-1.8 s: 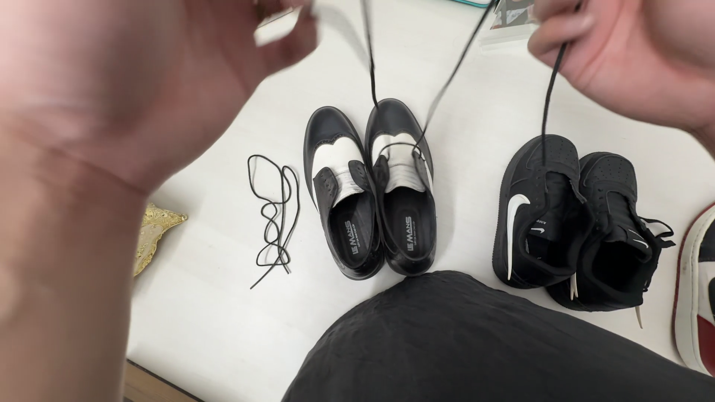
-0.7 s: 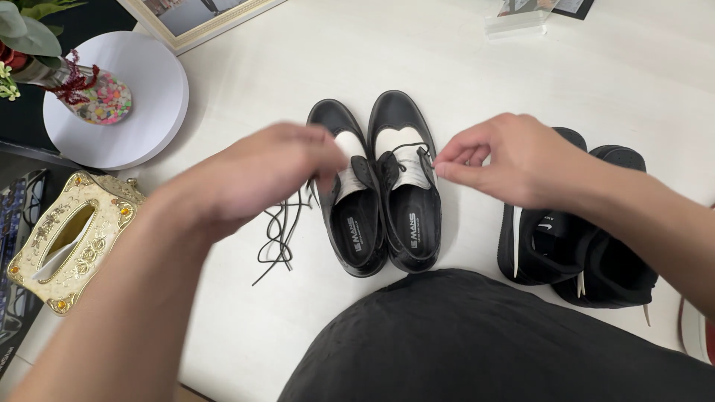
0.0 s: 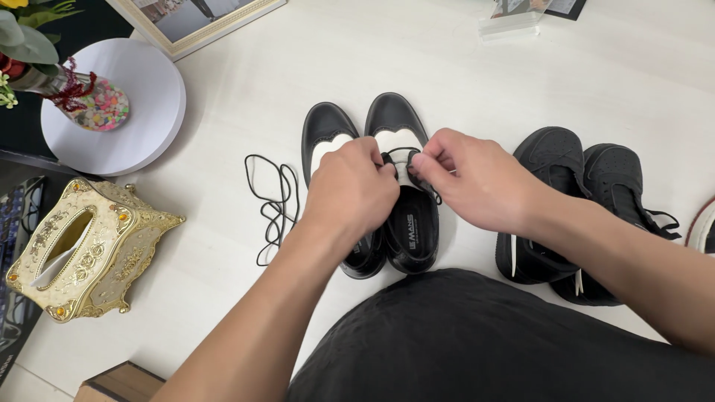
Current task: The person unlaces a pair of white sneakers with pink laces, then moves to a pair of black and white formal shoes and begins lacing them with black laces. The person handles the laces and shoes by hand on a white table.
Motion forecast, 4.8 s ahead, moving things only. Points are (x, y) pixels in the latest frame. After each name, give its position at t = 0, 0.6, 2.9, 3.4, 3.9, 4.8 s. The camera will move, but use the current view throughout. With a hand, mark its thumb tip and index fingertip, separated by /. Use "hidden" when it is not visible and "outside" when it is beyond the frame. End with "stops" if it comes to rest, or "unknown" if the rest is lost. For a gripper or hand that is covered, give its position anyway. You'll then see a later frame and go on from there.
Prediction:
black and white formal shoe: (404, 181) (401, 184) hidden (293, 182) (342, 176) (344, 196)
black and white formal shoe: (333, 151) (333, 151) (413, 156) (440, 161) (428, 143) (428, 143)
black shoelace: (402, 153) (407, 156) hidden (307, 161) (346, 179) (345, 221)
right hand: (415, 160)/(429, 169) (408, 203)/(432, 165) (438, 98)/(427, 94) (419, 90)/(411, 81) (372, 194)/(378, 207) (409, 179)/(420, 204)

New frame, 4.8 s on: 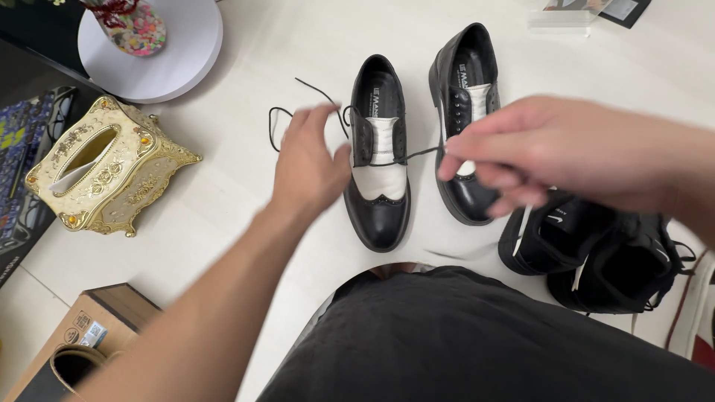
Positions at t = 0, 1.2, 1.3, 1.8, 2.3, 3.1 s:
black and white formal shoe: (378, 153) (378, 153) (378, 153) (393, 143) (391, 148) (388, 155)
black and white formal shoe: (467, 117) (467, 117) (467, 117) (479, 127) (468, 157) (468, 157)
black shoelace: (391, 161) (385, 136) (393, 125) (393, 125) (393, 125) (390, 112)
left hand: (346, 150)/(333, 112) (352, 144)/(354, 115) (373, 168)/(372, 106) (384, 157)/(383, 112) (391, 142)/(383, 99) (382, 92)/(381, 93)
right hand: (448, 147)/(451, 177) (425, 75)/(430, 63) (429, 118)/(427, 99) (469, 106)/(493, 77) (414, 122)/(418, 100) (413, 110)/(426, 100)

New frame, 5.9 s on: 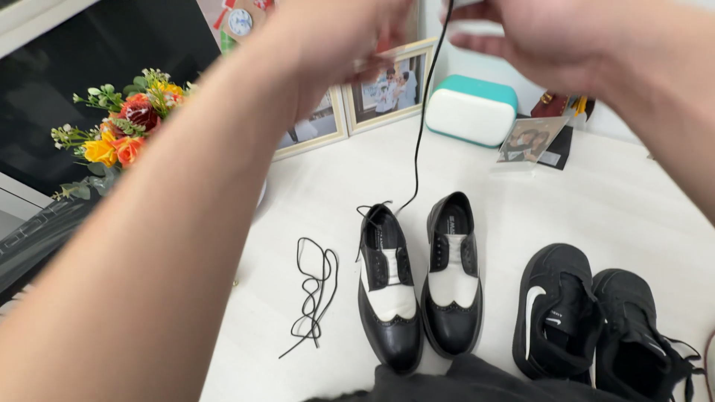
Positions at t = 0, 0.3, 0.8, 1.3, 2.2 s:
black shoelace: hidden (401, 198) (400, 181) (397, 195) (419, 195)
left hand: (387, 19)/(386, 48) (328, 217)/(323, 225) (347, 208)/(341, 199) (384, 221)/(397, 226) (441, 221)/(437, 216)

